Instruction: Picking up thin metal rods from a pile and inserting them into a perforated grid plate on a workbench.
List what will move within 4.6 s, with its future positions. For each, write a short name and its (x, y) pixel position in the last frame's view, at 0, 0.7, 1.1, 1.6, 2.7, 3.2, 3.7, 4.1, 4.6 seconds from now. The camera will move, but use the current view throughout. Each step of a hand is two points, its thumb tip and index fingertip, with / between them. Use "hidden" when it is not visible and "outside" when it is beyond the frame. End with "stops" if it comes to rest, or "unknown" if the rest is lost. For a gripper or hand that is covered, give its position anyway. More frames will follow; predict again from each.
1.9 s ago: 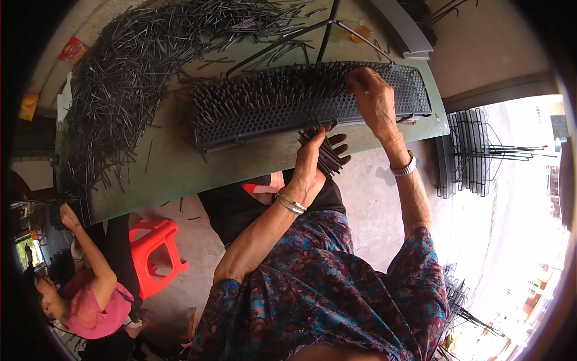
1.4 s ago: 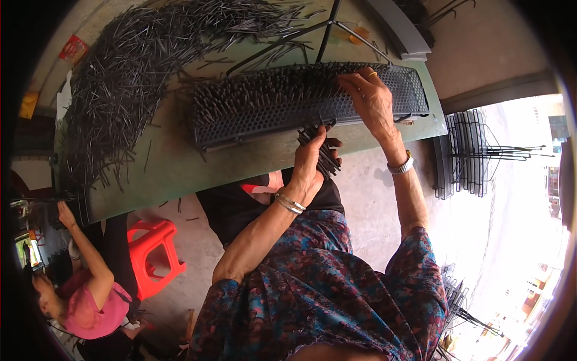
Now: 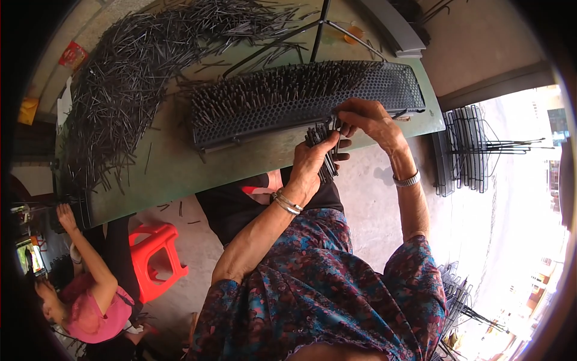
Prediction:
left hand: (337, 131)/(340, 131) (342, 134)/(342, 134) (328, 126)/(333, 128) (325, 126)/(334, 127) (325, 129)/(331, 132) (328, 130)/(332, 130) (332, 130)/(336, 129) (340, 131)/(340, 130) (327, 126)/(333, 126)
right hand: (343, 115)/(338, 114) (350, 117)/(347, 115) (370, 79)/(369, 75) (363, 78)/(363, 73) (352, 83)/(352, 78) (352, 85)/(351, 80) (344, 104)/(344, 95) (343, 122)/(339, 119) (379, 79)/(377, 75)

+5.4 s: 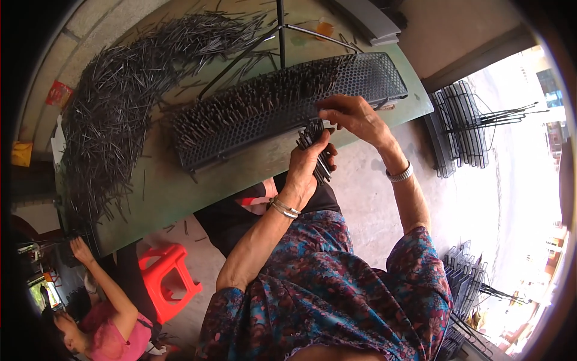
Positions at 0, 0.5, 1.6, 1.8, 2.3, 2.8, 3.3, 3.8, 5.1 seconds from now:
bundle of thin dark metal rods: (316, 151) (310, 151) (317, 143) stops
left hand: (325, 131)/(331, 133) (311, 129)/(319, 131) (323, 118)/(327, 118) (323, 119)/(328, 121) (329, 118)/(331, 120) (332, 120)/(333, 120) (326, 118)/(328, 118) (327, 117)/(329, 120) (328, 122)/(332, 124)
right hand: (325, 111)/(320, 104) (371, 62)/(371, 60) (358, 77)/(360, 76) (362, 58)/(365, 56) (348, 63)/(349, 58) (342, 100)/(341, 100) (359, 57)/(359, 57) (347, 81)/(348, 79) (348, 78)/(349, 74)

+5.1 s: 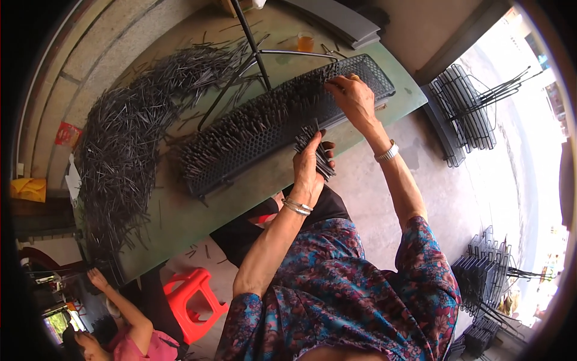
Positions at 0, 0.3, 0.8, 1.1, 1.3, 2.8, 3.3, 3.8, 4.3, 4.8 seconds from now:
right hand: (330, 86)/(332, 82) (322, 121)/(323, 120) (335, 70)/(337, 67) (326, 80)/(329, 75) (327, 87)/(331, 81) (325, 118)/(326, 118) (337, 79)/(337, 77) (331, 114)/(331, 112) (349, 56)/(351, 53) (342, 57)/(344, 54)

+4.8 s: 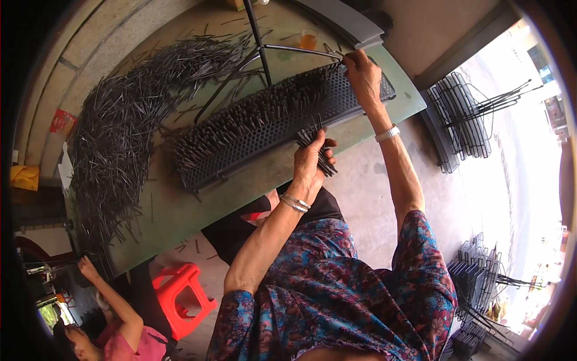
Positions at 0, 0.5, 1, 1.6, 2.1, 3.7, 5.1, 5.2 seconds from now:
right hand: (346, 58)/(348, 55) (328, 105)/(330, 102) (332, 116)/(331, 117) (352, 55)/(352, 54) (348, 52)/(345, 50) (354, 65)/(358, 64) (351, 69)/(351, 66) (350, 69)/(351, 65)

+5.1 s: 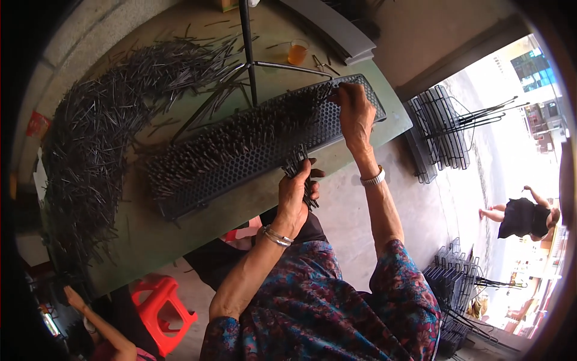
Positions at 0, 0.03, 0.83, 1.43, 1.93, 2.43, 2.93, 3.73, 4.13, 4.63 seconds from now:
right hand: (344, 90)/(344, 86) (343, 90)/(344, 85) (335, 88)/(336, 85) (317, 139)/(318, 123) (319, 147)/(316, 147) (356, 95)/(356, 92) (342, 80)/(340, 77) (329, 99)/(329, 90) (318, 152)/(315, 144) (355, 99)/(353, 96)

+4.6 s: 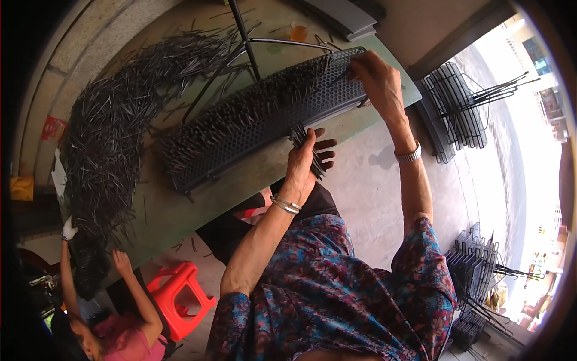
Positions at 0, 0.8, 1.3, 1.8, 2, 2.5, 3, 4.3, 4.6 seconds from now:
thin dark metal rod: hidden hidden hidden hidden hidden hidden hidden (320, 135) (330, 119)
left hand: (311, 128)/(323, 134) (313, 132)/(326, 136) (315, 132)/(329, 136) (314, 130)/(325, 129) (313, 130)/(325, 129) (317, 129)/(327, 130) (310, 130)/(322, 130) (325, 132)/(339, 135) (317, 127)/(331, 131)
right hand: (354, 67)/(352, 65) (338, 56)/(338, 55) (331, 63)/(330, 60) (330, 62)/(330, 57) (328, 65)/(330, 60) (322, 120)/(321, 120) (343, 61)/(342, 58) (322, 123)/(320, 123) (338, 96)/(335, 97)

